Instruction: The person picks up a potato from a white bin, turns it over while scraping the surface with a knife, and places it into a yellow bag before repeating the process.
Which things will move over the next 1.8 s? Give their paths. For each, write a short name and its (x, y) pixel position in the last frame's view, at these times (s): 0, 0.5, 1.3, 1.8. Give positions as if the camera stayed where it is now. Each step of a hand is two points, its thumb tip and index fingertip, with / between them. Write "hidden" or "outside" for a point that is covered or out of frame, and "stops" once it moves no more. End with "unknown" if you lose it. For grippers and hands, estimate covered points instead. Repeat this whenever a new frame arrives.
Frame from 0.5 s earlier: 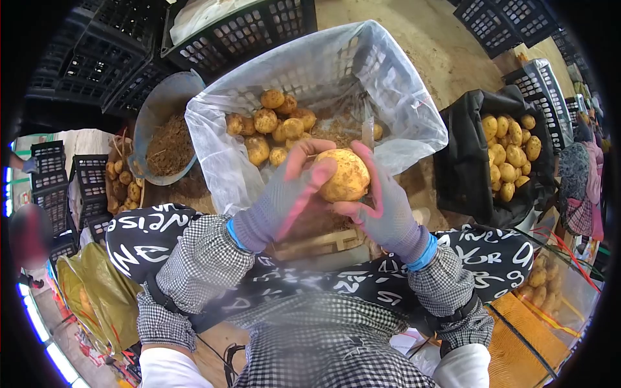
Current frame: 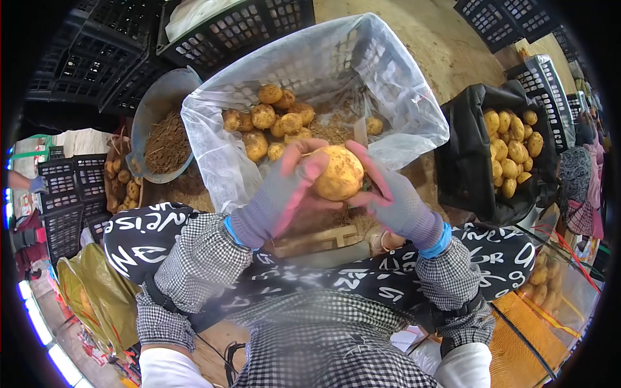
large round yellow potato: (337, 174) (348, 164) (370, 164) (368, 166)
left hand: (329, 154)/(329, 151) (358, 206)/(339, 123) (364, 186)/(359, 133) (370, 194)/(364, 131)
right hand: (346, 209)/(355, 142) (380, 188)/(361, 131) (365, 196)/(380, 129) (362, 195)/(379, 132)

